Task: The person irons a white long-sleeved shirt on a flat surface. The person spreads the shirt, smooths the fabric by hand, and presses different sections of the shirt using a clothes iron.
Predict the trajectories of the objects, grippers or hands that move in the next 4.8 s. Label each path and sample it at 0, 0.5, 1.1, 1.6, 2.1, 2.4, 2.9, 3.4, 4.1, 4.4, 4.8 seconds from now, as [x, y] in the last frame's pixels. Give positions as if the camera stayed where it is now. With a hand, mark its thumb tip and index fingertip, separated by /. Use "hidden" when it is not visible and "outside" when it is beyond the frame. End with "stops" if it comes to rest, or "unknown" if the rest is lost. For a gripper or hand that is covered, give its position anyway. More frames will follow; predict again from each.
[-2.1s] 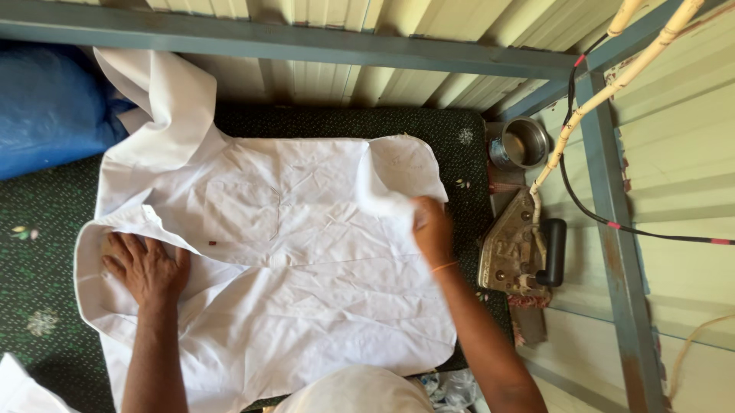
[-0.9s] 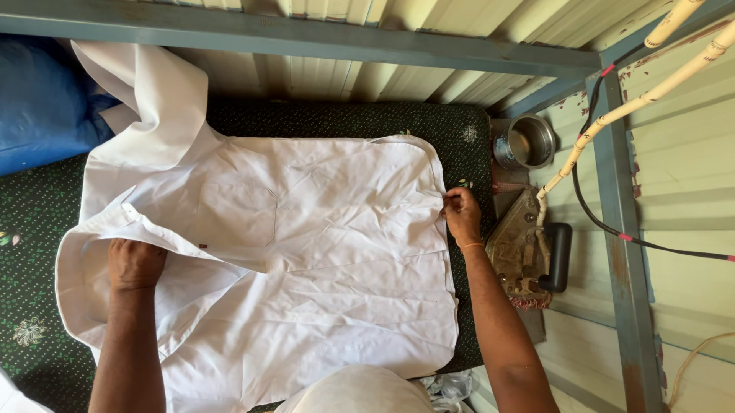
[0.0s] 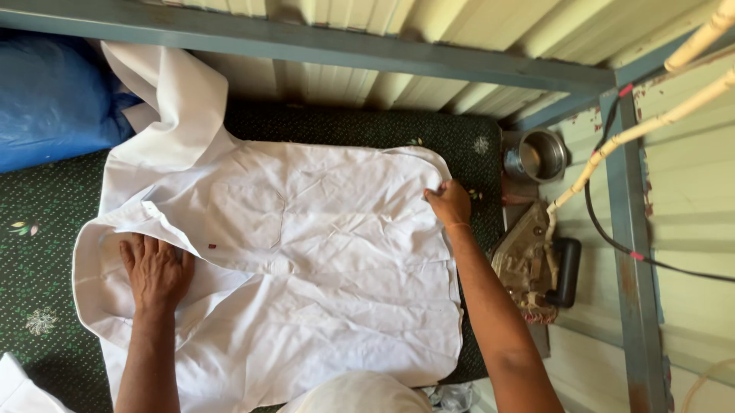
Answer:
white long-sleeved shirt: [279, 264] [285, 266] [281, 275] [279, 283] [281, 282] [285, 291] [305, 271] [286, 284] [285, 284] [287, 274] [305, 286]
left hand: [191, 244]/[163, 219] [189, 247]/[163, 227] [207, 187]/[196, 152] [179, 300]/[181, 289] [174, 335]/[159, 335] [159, 349]/[148, 340] [135, 304]/[126, 317] [154, 298]/[133, 298] [307, 335]/[305, 305] [309, 315]/[306, 283] [293, 402]/[307, 395]
right hand: [425, 190]/[441, 188] [442, 160]/[451, 159] [386, 204]/[389, 178] [472, 279]/[473, 265] [469, 322]/[467, 313] [478, 314]/[482, 308] [468, 267]/[477, 263] [464, 270]/[472, 258] [350, 361]/[361, 329] [411, 283]/[427, 257] [341, 378]/[342, 337]

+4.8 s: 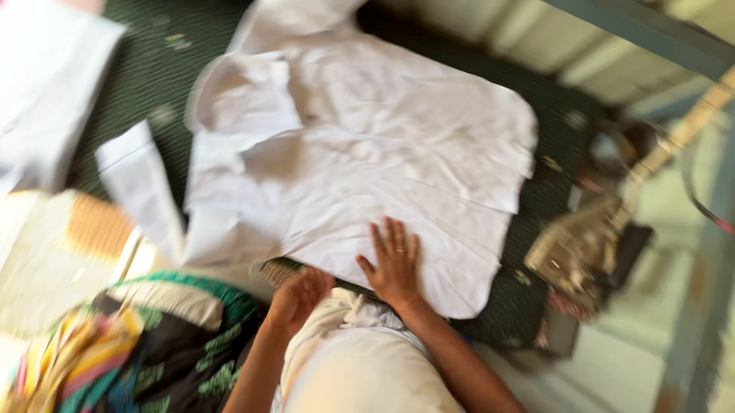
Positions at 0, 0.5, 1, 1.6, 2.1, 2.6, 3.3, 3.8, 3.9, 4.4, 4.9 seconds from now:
white long-sleeved shirt: [362, 166] [357, 164] [344, 164] [335, 153] [339, 159] [362, 166] [362, 166] [362, 166] [362, 166] [334, 153] [333, 153]
left hand: [308, 267]/[320, 270] [276, 255]/[277, 257] [258, 226]/[254, 208] [231, 132]/[224, 126] [211, 149]/[204, 158] [302, 170]/[303, 142] [344, 233]/[332, 200] [304, 200]/[310, 181] [277, 186]/[283, 170] [253, 130]/[248, 135] [253, 127]/[249, 129]
right hand: [358, 257]/[373, 224] [311, 259]/[318, 220] [266, 225]/[263, 192] [239, 210]/[246, 167] [231, 213]/[240, 163] [401, 220]/[412, 197] [459, 266]/[486, 252] [493, 239]/[517, 235] [469, 223]/[482, 217] [280, 110]/[288, 115] [260, 133]/[266, 131]

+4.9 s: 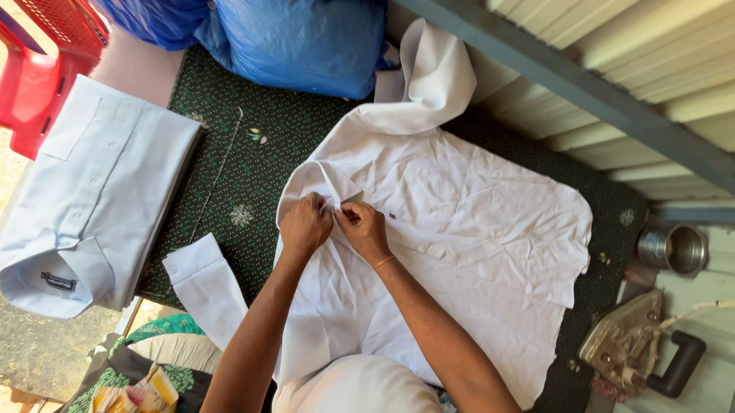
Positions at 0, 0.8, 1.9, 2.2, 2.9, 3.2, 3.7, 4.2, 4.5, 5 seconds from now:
white long-sleeved shirt: [431, 252] [440, 248] [435, 237] stops
left hand: [327, 204]/[320, 203] [336, 191]/[329, 175] [376, 223]/[346, 192] [375, 226]/[345, 194] [367, 233]/[346, 208] [368, 249]/[367, 240] [382, 304]/[381, 296] [326, 369]/[324, 362] [324, 371]/[321, 366] [334, 394]/[326, 390]
right hand: [336, 212]/[341, 208] [346, 205]/[350, 173] [506, 263]/[526, 247] [476, 250]/[489, 231] [660, 234]/[659, 235] [653, 231]/[653, 226] [685, 175]/[671, 208] [547, 142]/[540, 177] [584, 164]/[576, 165] [651, 196]/[657, 211]

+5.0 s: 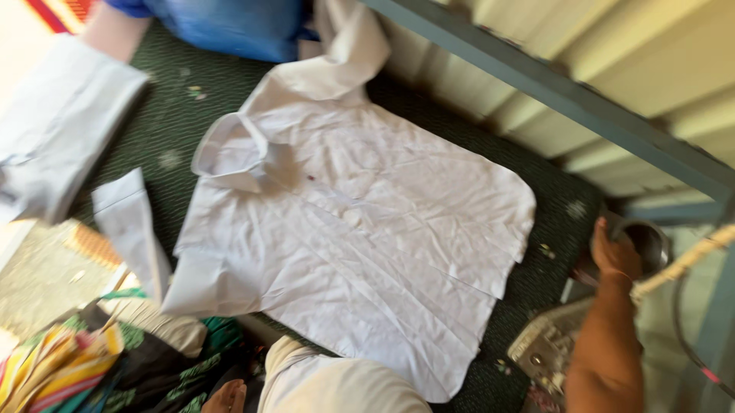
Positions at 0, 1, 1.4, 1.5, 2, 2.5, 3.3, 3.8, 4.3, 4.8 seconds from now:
white long-sleeved shirt: [350, 220] [350, 220] [350, 220] [350, 220] [318, 210] [341, 218] stops
left hand: [246, 377]/[242, 373] [186, 395]/[186, 388] [154, 240]/[141, 228] [200, 199]/[179, 163] [201, 169]/[170, 159] [292, 222]/[293, 210] [329, 311]/[327, 272] [350, 293]/[357, 263] [346, 327]/[349, 293] [333, 312]/[336, 278]
right hand: [601, 214]/[615, 235] [313, 223]/[304, 240] [346, 232]/[339, 234] [291, 226]/[294, 220] [252, 255]/[265, 223] [283, 249]/[296, 223] [435, 360]/[457, 342] [424, 309]/[442, 291] [407, 345]/[433, 327] [567, 360]/[627, 363]

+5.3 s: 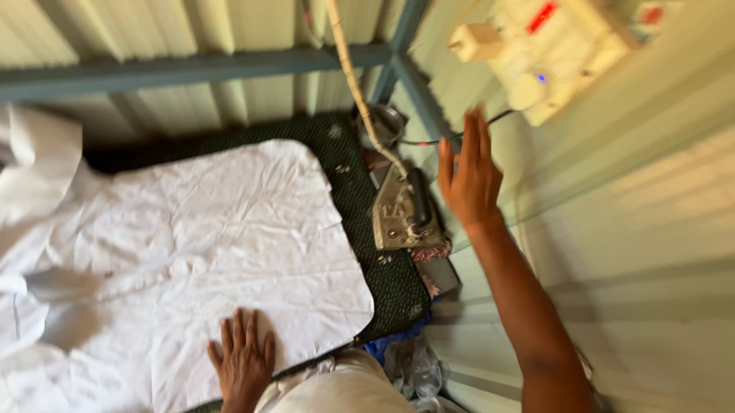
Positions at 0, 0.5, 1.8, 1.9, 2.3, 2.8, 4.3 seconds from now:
metal clothes iron with black handle: [404, 212] [420, 205] [421, 298] [412, 302] [380, 293] [340, 260] [306, 267]
left hand: [270, 335]/[251, 310] [367, 293]/[360, 267] [344, 268]/[367, 261] [342, 264]/[367, 260] [360, 245]/[372, 244] [258, 279]/[256, 254] [232, 304]/[219, 274]
right hand: [444, 143]/[471, 114] [442, 182]/[433, 192] [424, 308]/[427, 295] [416, 321]/[428, 313] [372, 296]/[383, 286] [330, 258]/[346, 246] [294, 274]/[299, 252]

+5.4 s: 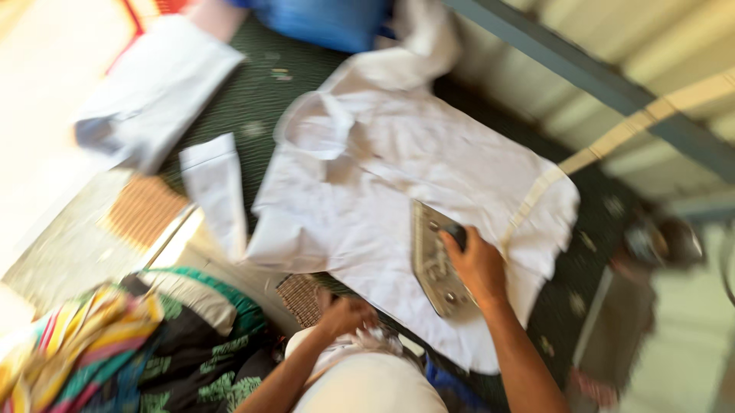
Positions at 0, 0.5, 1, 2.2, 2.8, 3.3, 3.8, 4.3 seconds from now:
white long-sleeved shirt: [413, 197] [400, 192] [415, 193] [411, 190] [405, 189] [412, 204] [412, 204] [407, 212]
metal clothes iron with black handle: [446, 255] [432, 254] [439, 303] [386, 236] [362, 207] [365, 214] stops
left hand: [372, 311]/[374, 318] [326, 269]/[330, 267] [317, 261]/[324, 259] [325, 152]/[320, 152] [323, 137]/[315, 142] [256, 176]/[243, 166] [406, 358]/[409, 344] [321, 273]/[324, 278]
right hand: [444, 235]/[460, 236] [432, 231]/[449, 229] [442, 284]/[460, 275] [374, 227]/[384, 213] [350, 186]/[365, 180] [422, 272]/[442, 253] [488, 339]/[515, 324] [479, 329]/[501, 316]

